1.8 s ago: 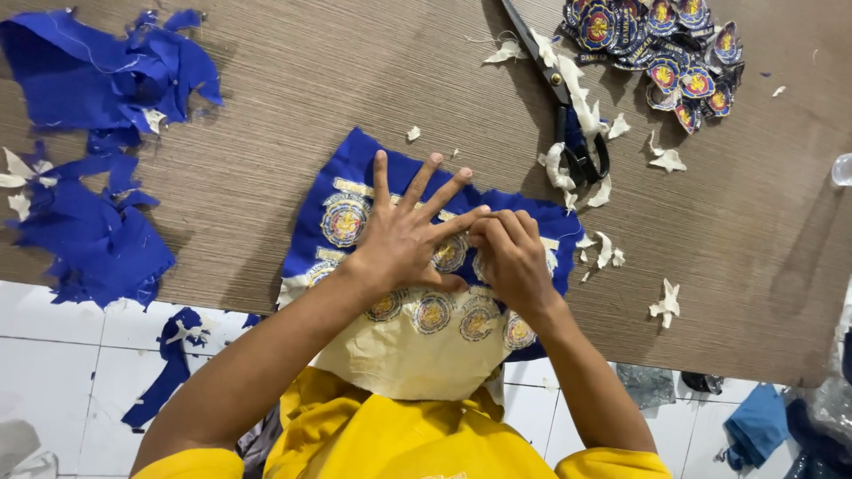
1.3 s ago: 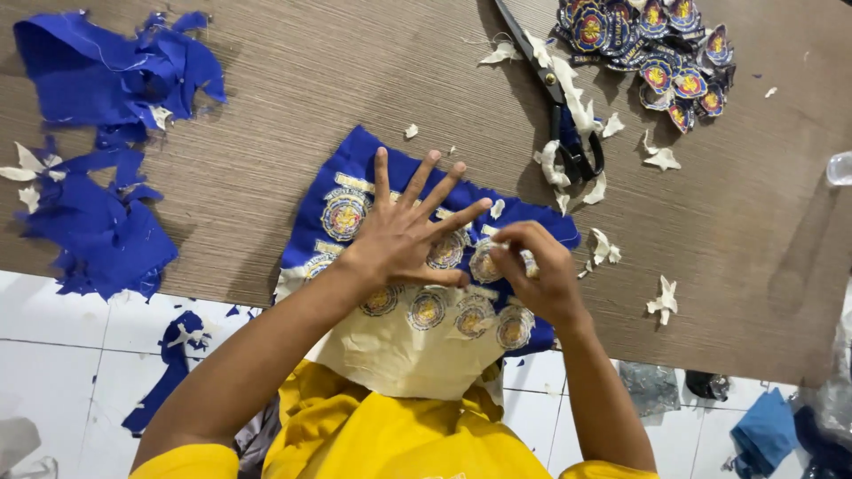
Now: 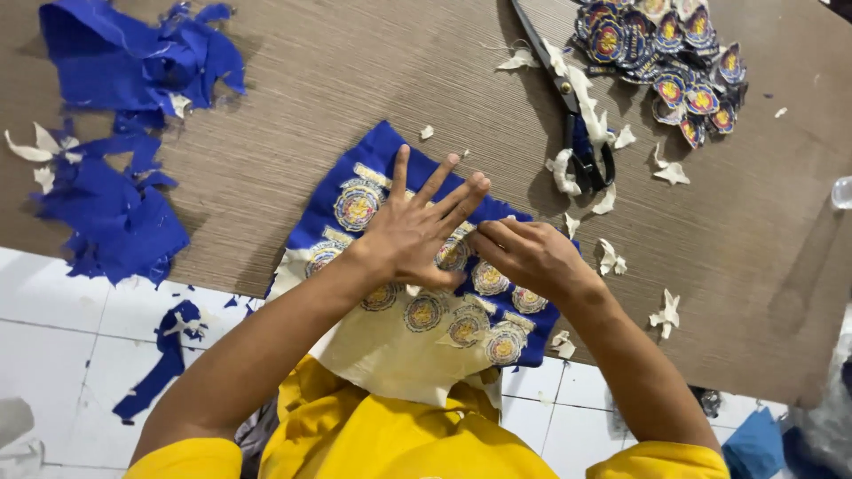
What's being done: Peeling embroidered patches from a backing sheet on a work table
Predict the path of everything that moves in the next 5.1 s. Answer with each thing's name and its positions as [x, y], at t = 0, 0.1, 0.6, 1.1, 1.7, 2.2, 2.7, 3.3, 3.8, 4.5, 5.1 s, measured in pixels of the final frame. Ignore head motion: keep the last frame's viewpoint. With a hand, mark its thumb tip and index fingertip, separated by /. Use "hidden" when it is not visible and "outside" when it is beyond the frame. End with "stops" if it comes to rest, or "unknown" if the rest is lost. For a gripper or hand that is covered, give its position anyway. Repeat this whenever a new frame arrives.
blue fabric with embroidered patches: [426, 255] [424, 257] [420, 255] [423, 255] [428, 255] [439, 257] [417, 272] [388, 283] [376, 200] [400, 175] [426, 144]
cream backing sheet: [397, 346] [397, 346] [397, 346] [397, 346] [397, 346] [411, 346] [373, 351] [392, 360] [408, 286] [464, 233] [482, 206]
left hand: [458, 276]/[489, 183] [452, 259]/[486, 180] [457, 264]/[479, 166] [448, 268]/[481, 166] [462, 295]/[493, 211] [476, 232]/[488, 178] [371, 177]/[384, 122] [406, 251]/[429, 200] [385, 206]/[339, 109] [396, 282]/[403, 226] [363, 212]/[365, 176]
right hand: [476, 240]/[475, 238] [475, 237]/[473, 238] [494, 209]/[497, 211] [473, 232]/[469, 235] [488, 265]/[482, 262] [469, 299]/[472, 250] [441, 302]/[444, 249] [482, 251]/[508, 190] [419, 277]/[435, 208] [460, 176]/[490, 133] [410, 318]/[420, 294]

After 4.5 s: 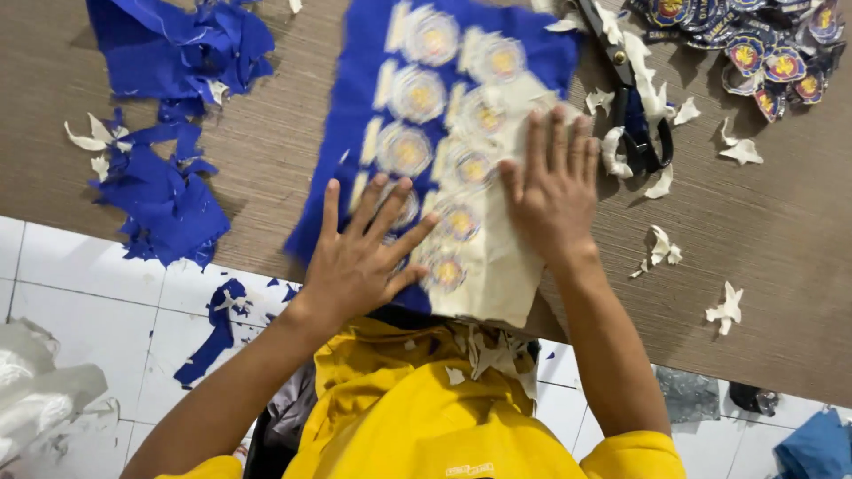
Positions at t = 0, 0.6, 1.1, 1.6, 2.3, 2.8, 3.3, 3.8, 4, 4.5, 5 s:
blue fabric with embroidered patches: [437, 160] [464, 126] [458, 130] [458, 126] [459, 139] [456, 190] [448, 192] [447, 186] stops
cream backing sheet: [503, 220] [522, 191] [527, 183] [533, 184] [535, 152] [643, 234] [738, 305] [697, 310] stops
left hand: [432, 270]/[440, 213] [399, 199]/[400, 161] [401, 207]/[403, 162] [427, 273]/[412, 161] [442, 292]/[415, 163] [377, 316]/[400, 188] [447, 226]/[433, 170] [525, 204]/[534, 146] [526, 211]/[528, 142] [511, 243]/[540, 180] [504, 248]/[533, 176]
right hand: [500, 159]/[533, 111] [446, 307]/[456, 283] [486, 216]/[482, 223] [457, 266]/[449, 238] [550, 84]/[559, 97] unknown

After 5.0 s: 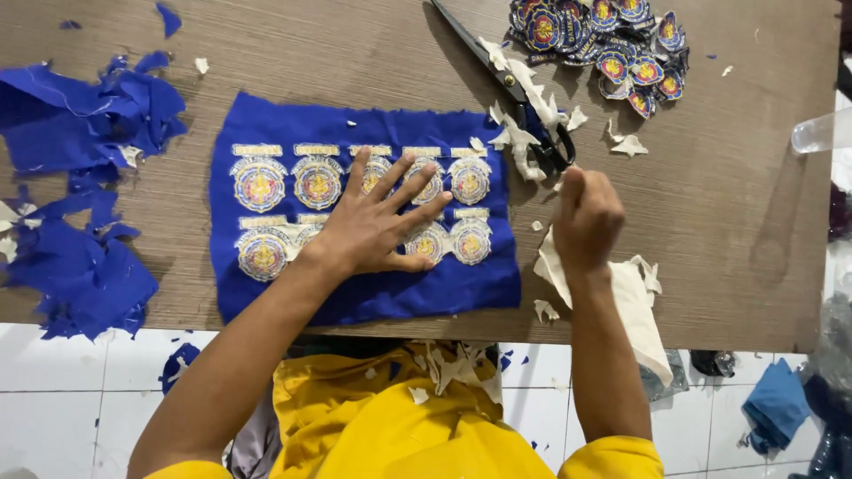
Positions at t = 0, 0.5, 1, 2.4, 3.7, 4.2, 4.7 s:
blue fabric with embroidered patches: [367, 213] [368, 236] [370, 243] [331, 257] [332, 258] [334, 264] [339, 259]
left hand: [431, 265]/[446, 196] [472, 254]/[484, 201] [476, 263]/[482, 198] [434, 295]/[453, 228] [433, 303]/[451, 227] [435, 318]/[449, 222] [448, 268]/[461, 199]
right hand: [567, 173]/[565, 186] [488, 224]/[496, 221] [532, 217]/[518, 234] [470, 247]/[467, 241] [448, 248]/[462, 248] [590, 178]/[598, 183] [458, 245]/[453, 242]

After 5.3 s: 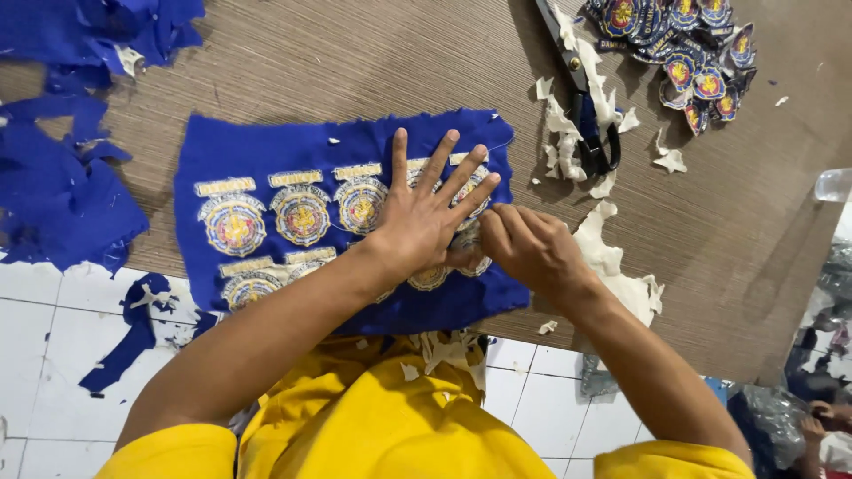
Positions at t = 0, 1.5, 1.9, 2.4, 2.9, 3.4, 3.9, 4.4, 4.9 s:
blue fabric with embroidered patches: [357, 226] [362, 231] [362, 231] [363, 225] [363, 217] [359, 214] [355, 209] [351, 208] [342, 204]
left hand: [466, 260]/[495, 178] [473, 290]/[491, 176] [482, 274]/[489, 160] [395, 202]/[407, 150] [450, 211]/[469, 164] [474, 199]/[496, 152] [478, 208]/[504, 165] [477, 202]/[503, 155] [463, 296]/[457, 288]
right hand: [488, 224]/[493, 225] [486, 229]/[494, 233] [562, 201]/[567, 217] [465, 246]/[474, 195] [465, 240]/[466, 227] [462, 224]/[465, 238] [464, 295]/[468, 281] [465, 328]/[458, 274] [485, 309]/[467, 244]

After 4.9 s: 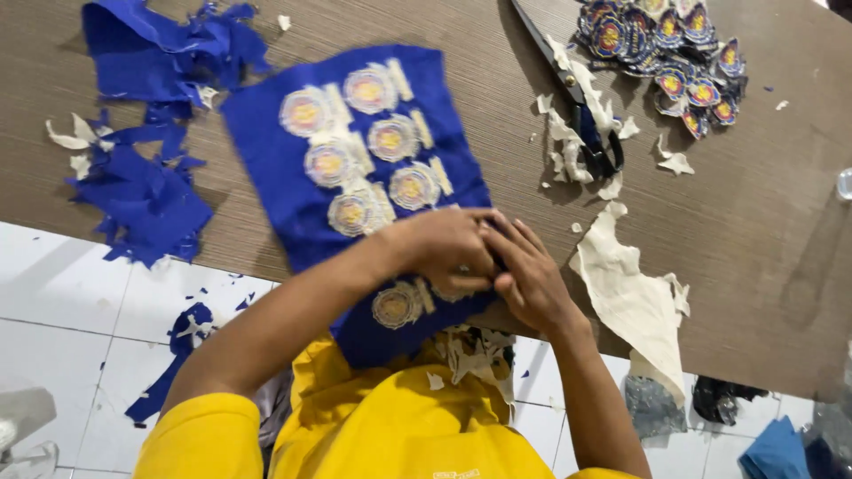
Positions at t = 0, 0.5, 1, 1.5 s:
blue fabric with embroidered patches: [373, 200] [436, 220] [444, 225] [429, 217]
left hand: [483, 282]/[477, 277] [407, 206]/[416, 162] [449, 184]/[448, 140] [441, 249]/[422, 183]
right hand: [502, 284]/[484, 231] [462, 364]/[477, 306] [455, 279]/[454, 261] [432, 222]/[425, 226]

